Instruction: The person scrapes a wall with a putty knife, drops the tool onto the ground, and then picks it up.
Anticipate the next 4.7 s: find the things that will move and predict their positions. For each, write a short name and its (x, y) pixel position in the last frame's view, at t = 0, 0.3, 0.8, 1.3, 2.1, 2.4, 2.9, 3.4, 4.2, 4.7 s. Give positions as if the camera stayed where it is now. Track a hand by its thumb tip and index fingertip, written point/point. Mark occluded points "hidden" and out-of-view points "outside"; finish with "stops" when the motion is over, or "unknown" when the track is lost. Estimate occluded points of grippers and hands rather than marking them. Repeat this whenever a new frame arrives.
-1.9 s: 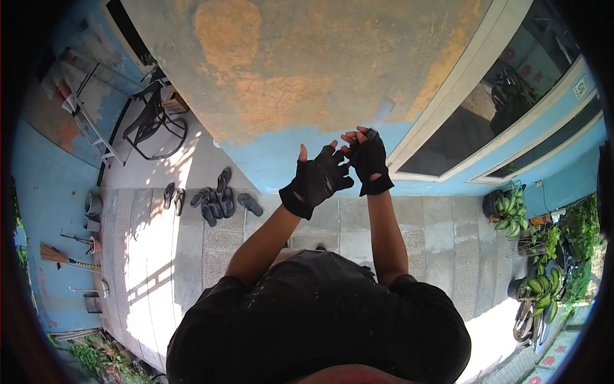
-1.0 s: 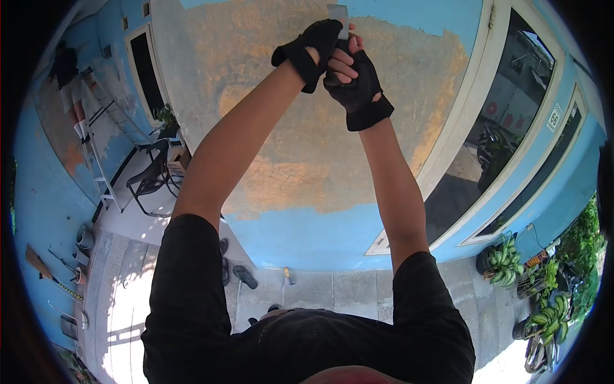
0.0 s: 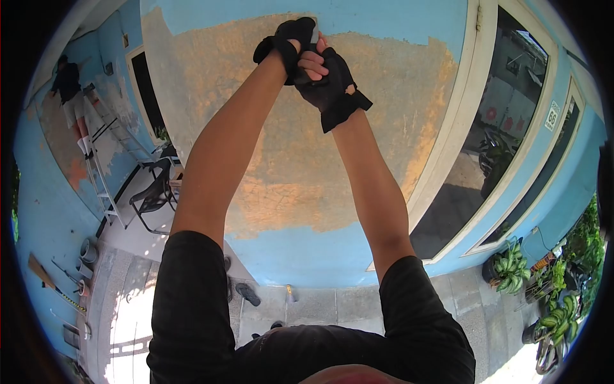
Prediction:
narrow putty knife with dark handle: (316, 40) (314, 40) (314, 40) (311, 38) (315, 38) (315, 38) (316, 41) (316, 30) (335, 243) (320, 242)
left hand: (310, 18)/(318, 31) (313, 19)/(317, 32) (312, 19)/(314, 30) (310, 17)/(310, 31) (325, 14)/(328, 33) (314, 14)/(315, 35) (317, 13)/(318, 36) (313, 9)/(320, 29) (336, 247)/(341, 254) (321, 247)/(329, 251)
right hand: (323, 39)/(322, 48) (321, 39)/(319, 42) (321, 39)/(318, 38) (319, 40)/(315, 44) (317, 35)/(316, 41) (317, 39)/(322, 39) (319, 41)/(318, 44) (319, 31)/(317, 32) (337, 243)/(334, 250) (324, 247)/(320, 256)

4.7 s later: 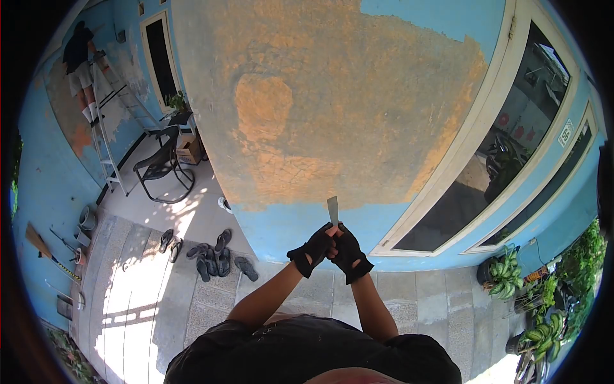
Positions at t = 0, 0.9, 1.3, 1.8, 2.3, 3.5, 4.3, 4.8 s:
narrow putty knife with dark handle: (335, 220) (300, 212) (329, 202) (355, 210) (345, 212) (327, 258) (303, 271) (301, 268)
left hand: (335, 225)/(341, 229) (291, 215)/(294, 225) (322, 208)/(327, 215) (353, 216)/(360, 219) (349, 217)/(353, 218) (314, 258)/(318, 256) (300, 307)/(293, 307) (292, 302)/(289, 306)
right hand: (338, 224)/(335, 234) (297, 217)/(292, 220) (328, 208)/(323, 208) (362, 215)/(355, 214) (349, 221)/(343, 219) (323, 255)/(325, 252) (301, 269)/(301, 269) (303, 271)/(299, 263)

